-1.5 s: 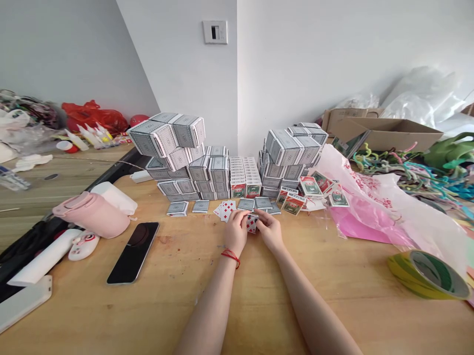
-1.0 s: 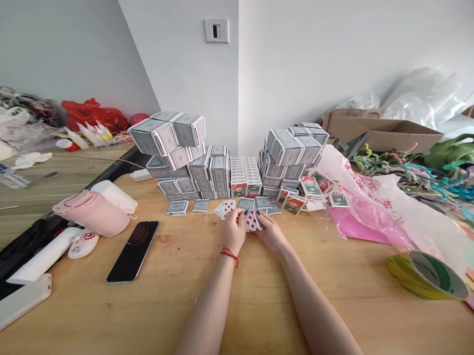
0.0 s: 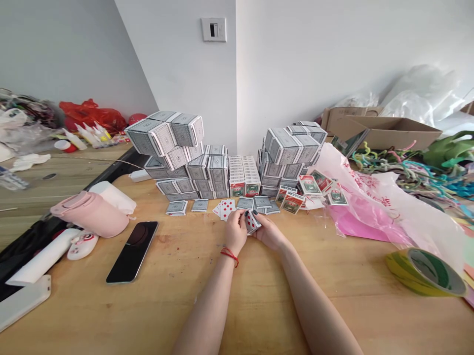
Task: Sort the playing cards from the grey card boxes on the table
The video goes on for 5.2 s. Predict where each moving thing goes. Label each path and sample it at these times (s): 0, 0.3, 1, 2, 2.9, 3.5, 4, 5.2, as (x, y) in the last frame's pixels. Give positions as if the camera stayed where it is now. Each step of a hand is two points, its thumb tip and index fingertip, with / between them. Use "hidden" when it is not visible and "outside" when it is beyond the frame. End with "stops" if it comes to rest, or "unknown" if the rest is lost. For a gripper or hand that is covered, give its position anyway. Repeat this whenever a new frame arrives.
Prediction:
grey-backed folded playing card: (252, 222) (252, 221) (241, 211) (246, 214) (253, 224) stops
left hand: (243, 216)/(248, 212) (243, 216)/(247, 212) (234, 211)/(234, 208) (241, 214)/(239, 209) (262, 228)/(258, 228) (257, 228)/(253, 207) (261, 228)/(258, 208) (255, 227)/(255, 208)
right hand: (255, 214)/(248, 216) (255, 214)/(249, 215) (269, 206)/(267, 209) (266, 209)/(263, 208) (266, 209)/(265, 206) (266, 208)/(265, 206) (260, 211)/(258, 209) (257, 215)/(257, 211)

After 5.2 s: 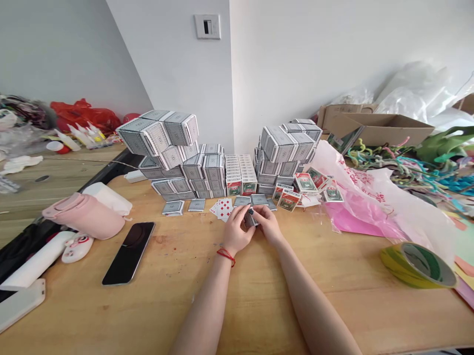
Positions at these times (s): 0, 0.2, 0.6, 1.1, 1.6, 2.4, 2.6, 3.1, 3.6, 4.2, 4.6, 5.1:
left hand: (252, 226)/(252, 206) (253, 225)/(253, 206) (252, 226)/(250, 206) (253, 226)/(253, 208) (251, 225)/(252, 208) (251, 226)/(252, 206) (252, 228)/(253, 208) (246, 211)/(246, 209) (247, 218)/(251, 216) (250, 224)/(251, 212) (257, 229)/(254, 212) (255, 224)/(249, 208)
right hand: (253, 213)/(254, 209) (253, 212)/(254, 209) (257, 210)/(256, 208) (253, 212)/(254, 209) (251, 215)/(255, 210) (251, 215)/(254, 209) (252, 214)/(255, 206) (249, 221)/(254, 205) (247, 225)/(250, 209) (253, 218)/(254, 206) stops

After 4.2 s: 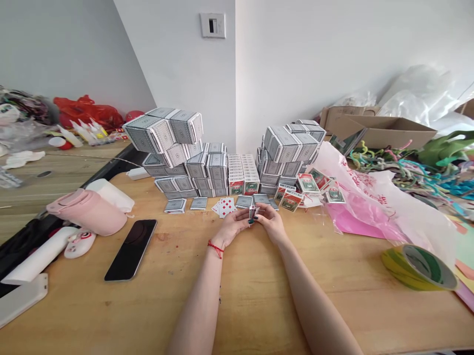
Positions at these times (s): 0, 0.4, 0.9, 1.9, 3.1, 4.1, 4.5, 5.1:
right hand: (255, 217)/(256, 205) (259, 216)/(258, 204) (257, 217)/(256, 202) (254, 214)/(247, 214) (253, 216)/(251, 224) (256, 216)/(251, 220) (254, 216)/(253, 218) (252, 219)/(250, 214)

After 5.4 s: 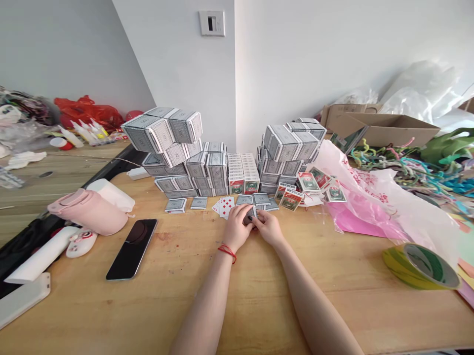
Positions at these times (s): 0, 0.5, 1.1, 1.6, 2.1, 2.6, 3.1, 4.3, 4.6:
left hand: (250, 222)/(254, 206) (250, 221)/(254, 207) (253, 225)/(260, 209) (256, 224)/(256, 204) (247, 213)/(248, 213) (247, 212)/(248, 218) (247, 212)/(248, 216) (248, 211)/(248, 219) (246, 210)/(246, 222)
right hand: (252, 219)/(250, 216) (253, 218)/(250, 218) (255, 215)/(261, 222) (257, 211)/(260, 217) (254, 213)/(254, 219) (253, 212)/(256, 228) (254, 213)/(253, 225) (252, 213)/(251, 227) (255, 211)/(255, 224)

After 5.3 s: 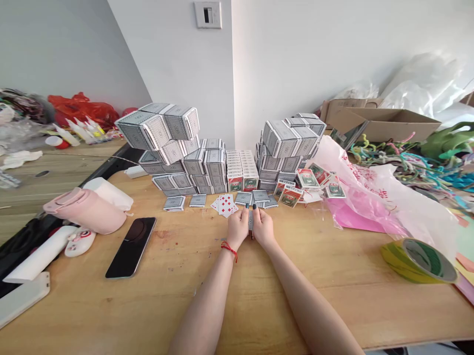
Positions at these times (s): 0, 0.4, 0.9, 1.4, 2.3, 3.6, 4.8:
grey-backed folded playing card: (250, 219) (247, 219) (252, 220) (253, 217) (249, 216) (249, 217) (242, 203)
left hand: (248, 208)/(245, 223) (244, 206)/(245, 222) (250, 208)/(246, 222) (250, 210)/(245, 224) (245, 208)/(244, 215) (245, 207)/(246, 217) (232, 213)/(225, 200)
right hand: (254, 208)/(253, 221) (256, 207)/(250, 221) (258, 207)/(259, 223) (259, 209)/(262, 225) (250, 210)/(249, 225) (254, 206)/(251, 220) (250, 208)/(251, 215)

